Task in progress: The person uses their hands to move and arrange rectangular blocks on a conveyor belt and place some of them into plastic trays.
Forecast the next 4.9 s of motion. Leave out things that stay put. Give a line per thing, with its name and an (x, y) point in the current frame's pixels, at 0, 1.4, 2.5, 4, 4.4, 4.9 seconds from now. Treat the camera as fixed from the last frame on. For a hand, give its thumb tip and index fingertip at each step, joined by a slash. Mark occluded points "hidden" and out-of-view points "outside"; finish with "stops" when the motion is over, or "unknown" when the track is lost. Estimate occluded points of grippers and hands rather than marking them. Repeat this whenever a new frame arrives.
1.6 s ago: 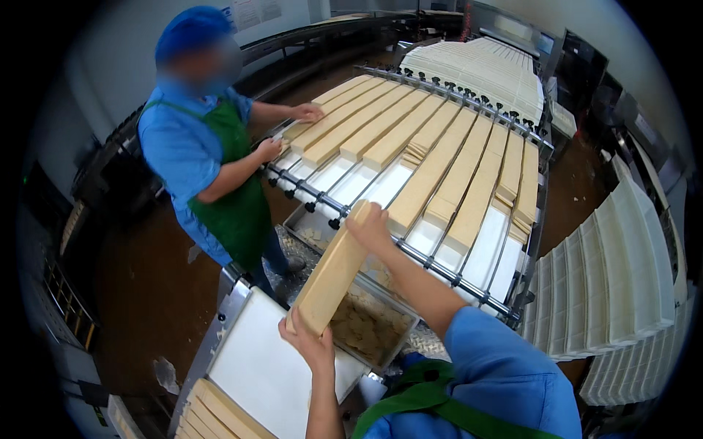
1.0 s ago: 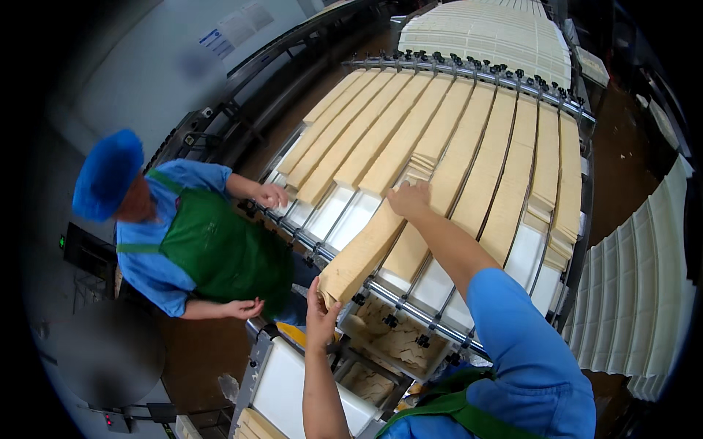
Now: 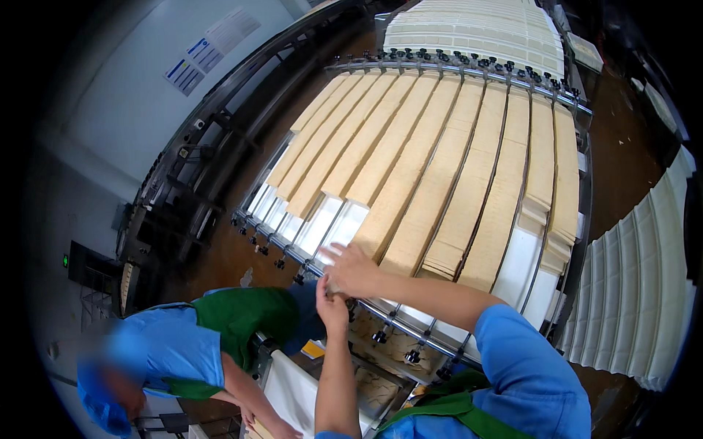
long beige block: (376, 228) (385, 218) stops
long beige block: outside outside outside (424, 367) (504, 311) (517, 280)
flat beige offcut: hidden outside outside (342, 438) stops
left hand: (337, 294)/(327, 276) outside/(357, 429) outside (404, 409)/(381, 397) (479, 380)/(480, 360) (494, 335)/(500, 314)
right hand: (336, 283)/(328, 268) (278, 434)/outside (295, 424)/(286, 412) (469, 284)/(501, 264) (521, 222)/(531, 217) (525, 205)/(541, 188)

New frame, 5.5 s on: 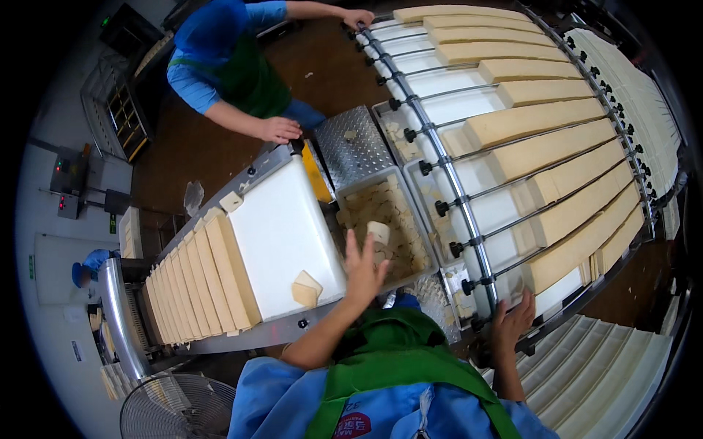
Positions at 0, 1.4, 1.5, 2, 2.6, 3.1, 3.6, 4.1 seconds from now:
long beige block: (232, 269) (232, 269) (232, 269) (232, 269) (232, 269) (267, 250) (287, 243) (323, 229)
flat beige offcut: (306, 289) hidden hidden (327, 278) (339, 274) hidden hidden hidden
left hand: (384, 261)/(373, 237) (345, 286)/(338, 261) (342, 286)/(335, 261) (336, 284)/(320, 262) (340, 286)/(321, 267) (287, 308)/(257, 310) (303, 301)/(269, 294) (313, 294)/(281, 271)
right hand: (506, 301)/(528, 289) (519, 300)/(537, 292) (517, 300)/(536, 291) (508, 304)/(527, 292) (479, 284)/(499, 262) (310, 248)/(304, 225) (237, 217)/(242, 191) (301, 196)/(327, 165)

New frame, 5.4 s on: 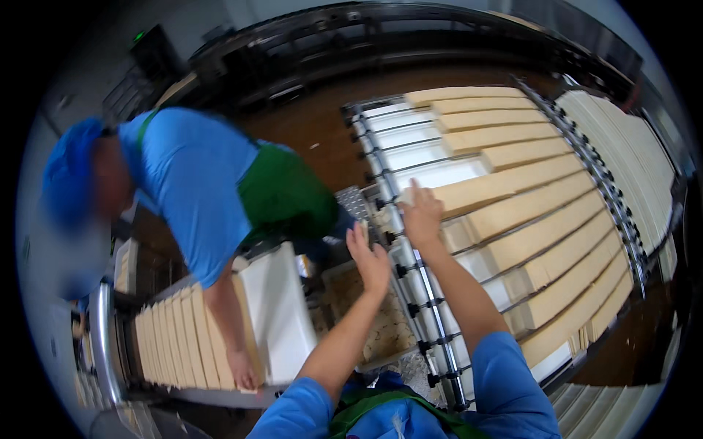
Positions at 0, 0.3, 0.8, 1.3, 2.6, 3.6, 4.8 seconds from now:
long beige block: hidden (220, 337) (220, 337) (220, 337) (509, 405) (565, 363) (556, 366)
left hand: (374, 245)/(355, 223) (366, 335)/(361, 318) (259, 375)/(233, 378) (267, 377)/(243, 374) (442, 436)/(468, 420) (490, 401)/(515, 386) (397, 356)/(384, 329)
right hand: (404, 209)/(402, 197) (422, 206)/(422, 198) (290, 296)/(283, 287) (221, 298)/(228, 275) (555, 356)/(556, 355) (581, 313)/(594, 310) (573, 279)/(588, 273)

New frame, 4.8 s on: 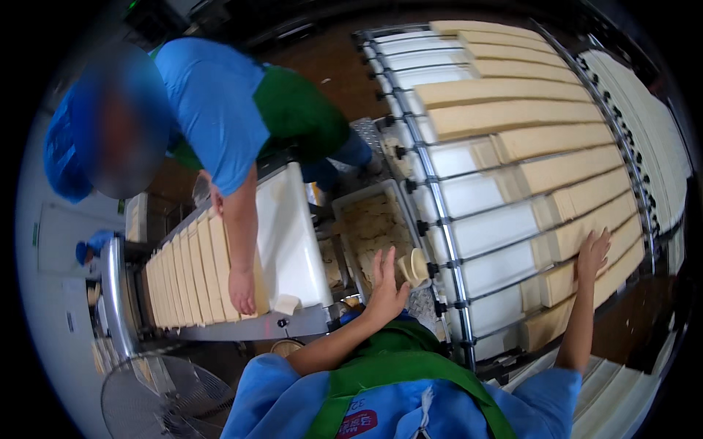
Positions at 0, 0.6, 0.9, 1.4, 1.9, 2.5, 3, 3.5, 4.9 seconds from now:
long beige block: hidden (233, 262) (242, 255) (250, 255) (292, 236) (464, 245) (482, 230) (514, 226) (517, 226)
small beige offcut: hidden hidden hidden hidden hidden (400, 282) (422, 251) (429, 235) hidden
left hand: (404, 282)/(393, 251) (263, 304)/(242, 302) (268, 302)/(244, 301) (274, 298)/(251, 297) (280, 281)/(258, 264) (409, 292)/(411, 249) (434, 271)/(444, 233) (419, 245)/(428, 217) (335, 296)/(331, 282)
right hand: (591, 232)/(606, 231) (383, 250)/(379, 226) (269, 257)/(260, 241) (230, 223)/(237, 202) (302, 203)/(333, 183) (524, 209)/(534, 214) (538, 205)/(547, 207) (465, 241)/(469, 223) (468, 242)/(462, 234)

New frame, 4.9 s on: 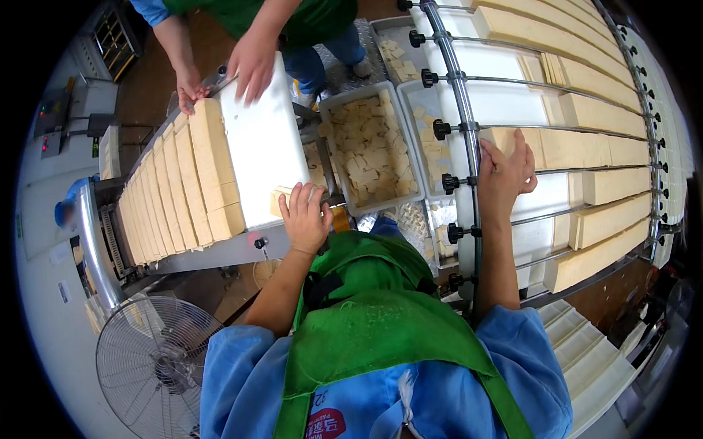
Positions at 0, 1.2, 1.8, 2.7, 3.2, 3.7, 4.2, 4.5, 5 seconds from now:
long beige block: hidden (160, 198) (192, 180) (369, 144) (508, 199) (537, 190) (549, 190) (549, 190) hidden
left hand: (323, 206)/(318, 189) (223, 218)/(208, 222) (236, 214)/(214, 218) (302, 188)/(284, 146) (435, 239)/(452, 181) (480, 208)/(504, 179) (403, 195)/(405, 157) (354, 192)/(344, 163) (374, 250)/(380, 234)
right hand: (489, 154)/(483, 144) (204, 199)/(192, 195) (190, 136)/(198, 111) (442, 114)/(494, 128) (569, 167)/(567, 179) (564, 165)/(583, 173) (507, 176)/(538, 171) (455, 149)/(490, 124) (436, 141)/(458, 110)

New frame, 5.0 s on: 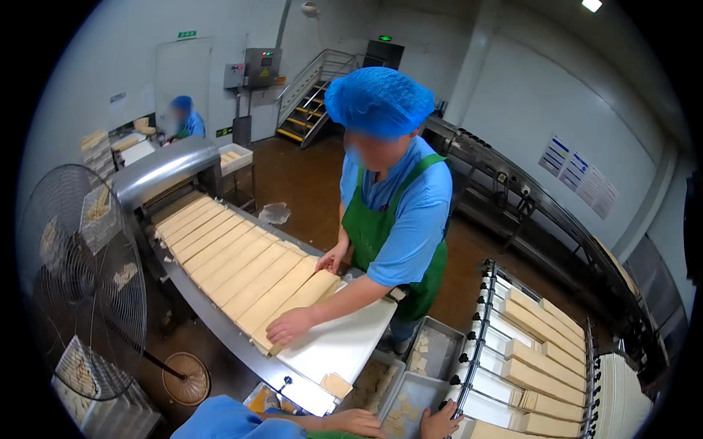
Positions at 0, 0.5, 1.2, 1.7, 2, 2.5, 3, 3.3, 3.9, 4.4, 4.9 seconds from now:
long beige block: hidden (293, 297) (293, 297) (293, 297) (293, 297) (298, 290) (364, 324) (440, 364) (493, 399) (504, 403) (487, 410)
square beige offcut: hidden hidden hidden hidden hidden hidden hidden hidden (444, 387) (462, 396) (418, 384)
left hand: (364, 438)/(378, 431) (377, 405)/(389, 400) (344, 371)/(343, 364) (266, 350)/(248, 330) (276, 351)/(262, 328) (291, 356)/(272, 328) (311, 364)/(308, 336) (367, 373)/(381, 347) (441, 398)/(461, 376) (454, 397)/(470, 387) (408, 388)/(423, 373)
right hand: (428, 410)/(452, 400) (429, 411)/(455, 400) (426, 409)/(452, 401) (383, 374)/(401, 365) (341, 332)/(357, 320) (314, 279)/(330, 273) (369, 320)/(398, 322) (458, 372)/(477, 386) (514, 409)/(512, 417) (515, 406)/(525, 409) (524, 410)/(533, 414)

